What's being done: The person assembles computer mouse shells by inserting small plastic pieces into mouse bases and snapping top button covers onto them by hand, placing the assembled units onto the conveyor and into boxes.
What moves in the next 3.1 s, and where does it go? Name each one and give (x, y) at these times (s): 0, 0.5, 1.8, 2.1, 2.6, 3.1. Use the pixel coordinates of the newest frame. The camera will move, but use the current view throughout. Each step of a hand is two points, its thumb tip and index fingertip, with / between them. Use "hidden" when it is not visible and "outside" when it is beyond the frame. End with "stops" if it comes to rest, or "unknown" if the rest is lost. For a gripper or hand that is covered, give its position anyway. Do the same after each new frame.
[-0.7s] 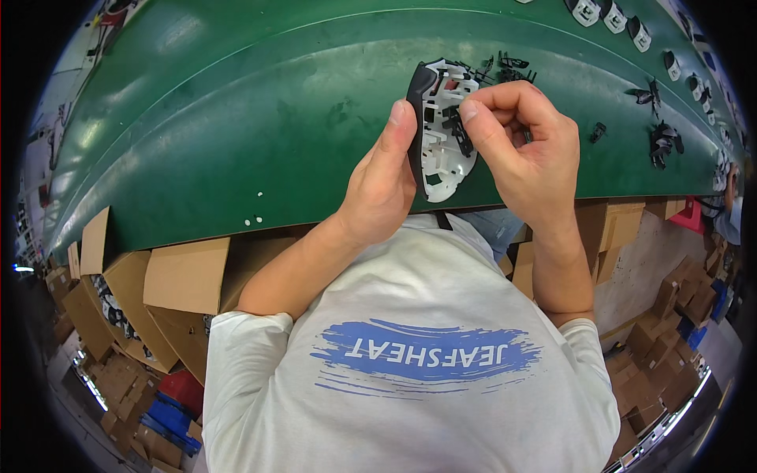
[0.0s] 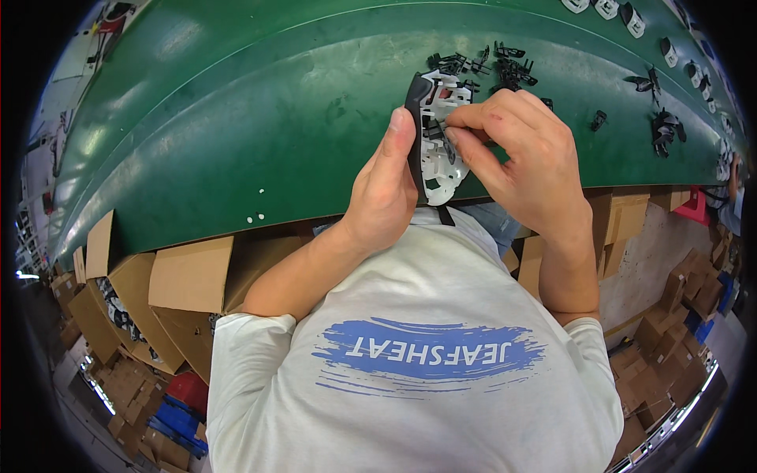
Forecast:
black and white mouse shell: (439, 137) (438, 139) (448, 146) (449, 148) (438, 132) (430, 110)
small black plastic insert: (445, 142) (451, 148) (438, 139) (435, 131) (430, 117) (425, 103)
left hand: (390, 107)/(456, 99) (394, 109)/(456, 96) (388, 110)/(463, 100) (420, 130)/(447, 101) (415, 124)/(430, 87) (363, 91)/(442, 95)
right hand: (461, 133)/(464, 122) (468, 140)/(473, 133) (479, 187)/(476, 167) (442, 222)/(447, 179) (427, 208)/(431, 168) (443, 203)/(450, 146)

